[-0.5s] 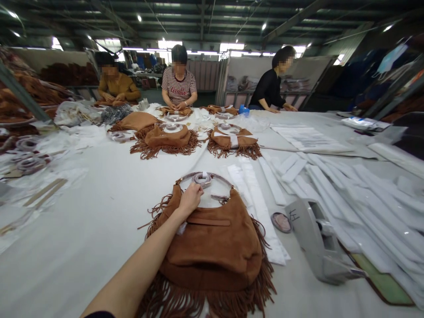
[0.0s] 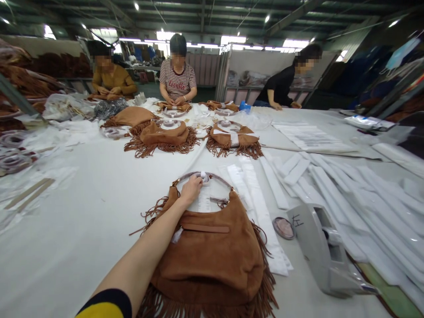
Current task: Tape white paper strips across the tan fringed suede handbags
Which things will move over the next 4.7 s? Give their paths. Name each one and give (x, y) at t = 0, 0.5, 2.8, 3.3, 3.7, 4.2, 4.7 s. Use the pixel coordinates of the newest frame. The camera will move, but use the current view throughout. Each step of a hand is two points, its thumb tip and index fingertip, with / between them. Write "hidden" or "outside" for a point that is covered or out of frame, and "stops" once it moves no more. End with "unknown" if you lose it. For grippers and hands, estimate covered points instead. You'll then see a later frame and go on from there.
left hand: (201, 184)/(203, 185) (204, 211)/(204, 208) unknown

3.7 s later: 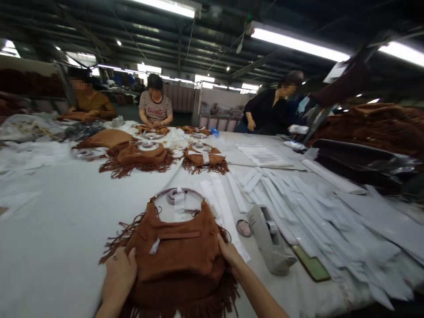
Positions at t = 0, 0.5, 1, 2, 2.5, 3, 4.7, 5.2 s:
left hand: (132, 248)/(127, 251) (131, 250)/(130, 255) (157, 271)/(152, 246) (157, 298)/(146, 286) (147, 285)/(152, 288) (145, 283)/(149, 286) unknown
right hand: (217, 231)/(212, 242) (219, 237)/(222, 245) (202, 265)/(206, 248) (192, 274)/(204, 274) (213, 290)/(221, 262) (204, 281)/(213, 278) unknown

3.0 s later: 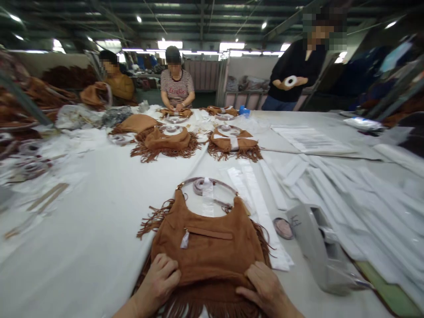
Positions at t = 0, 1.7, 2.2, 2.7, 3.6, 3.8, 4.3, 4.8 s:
tan fringed suede handbag: (207, 251) hidden hidden (188, 272) (204, 268) (201, 270) (198, 256) (204, 270)

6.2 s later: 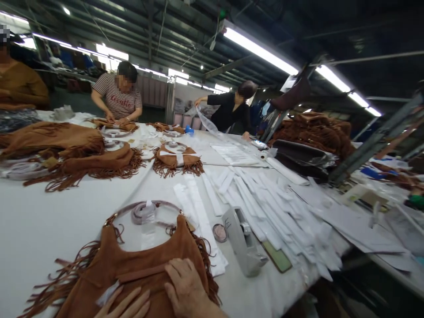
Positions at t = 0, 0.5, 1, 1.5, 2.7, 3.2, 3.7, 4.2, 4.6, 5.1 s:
tan fringed suede handbag: hidden hidden (143, 282) (139, 295) (141, 293) (142, 291) (140, 292) (139, 289) (142, 283) (139, 284)
folded white paper strip: (213, 194) (212, 187) (185, 205) (137, 273) (139, 307) (140, 309) (138, 305) (137, 299) (140, 295) (143, 292)
long translucent wrapping band: (148, 233) (148, 233) (148, 233) (148, 233) (148, 233) (148, 233) (148, 233) (148, 233) (150, 227) (148, 220)
right hand: (170, 285)/(166, 268) (215, 193)/(217, 195) (199, 204)/(197, 203) (173, 275)/(169, 271) (191, 280)/(183, 282) (160, 301)/(164, 296) (153, 292)/(155, 295) (157, 264)/(155, 268) (149, 223)/(152, 222) (149, 213)/(150, 214)

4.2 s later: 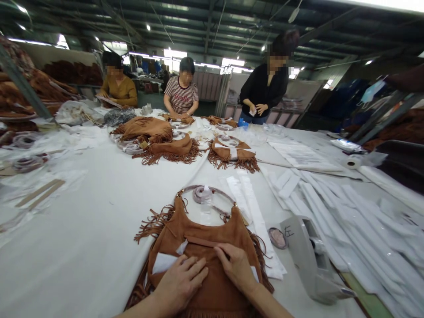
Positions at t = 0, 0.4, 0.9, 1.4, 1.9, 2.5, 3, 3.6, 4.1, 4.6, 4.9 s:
long translucent wrapping band: (205, 212) (208, 212) (207, 205) (205, 241) (206, 257) (206, 249) (206, 251) (206, 263) stops
left hand: (198, 282)/(209, 269) (199, 278)/(208, 267) (198, 278)/(207, 266) (199, 283)/(206, 270) (193, 281)/(202, 272) (201, 293)/(211, 273) (199, 294)/(213, 279) (195, 314)/(213, 292) (200, 313)/(213, 294) (197, 309)/(211, 293) (203, 316)/(210, 300)
right hand: (219, 245)/(216, 247) (207, 208)/(210, 208) (208, 199)/(209, 200) (212, 252)/(205, 251) (216, 291)/(204, 290) (210, 261)/(206, 251) (208, 280)/(205, 256) outside outside outside (211, 290)/(208, 298)

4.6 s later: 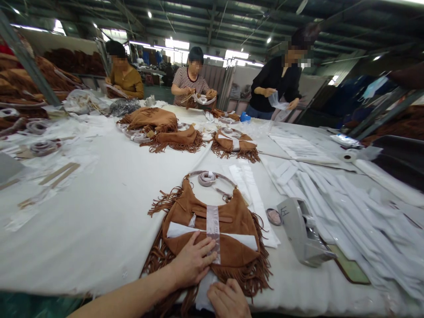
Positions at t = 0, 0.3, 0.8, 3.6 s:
left hand: (207, 265)/(218, 254) (212, 269)/(218, 258) (210, 242)/(215, 227) (213, 273)/(223, 257)
right hand: (218, 297)/(208, 297) (219, 249)/(217, 256) (219, 234)/(221, 239) (340, 290)/(335, 296)

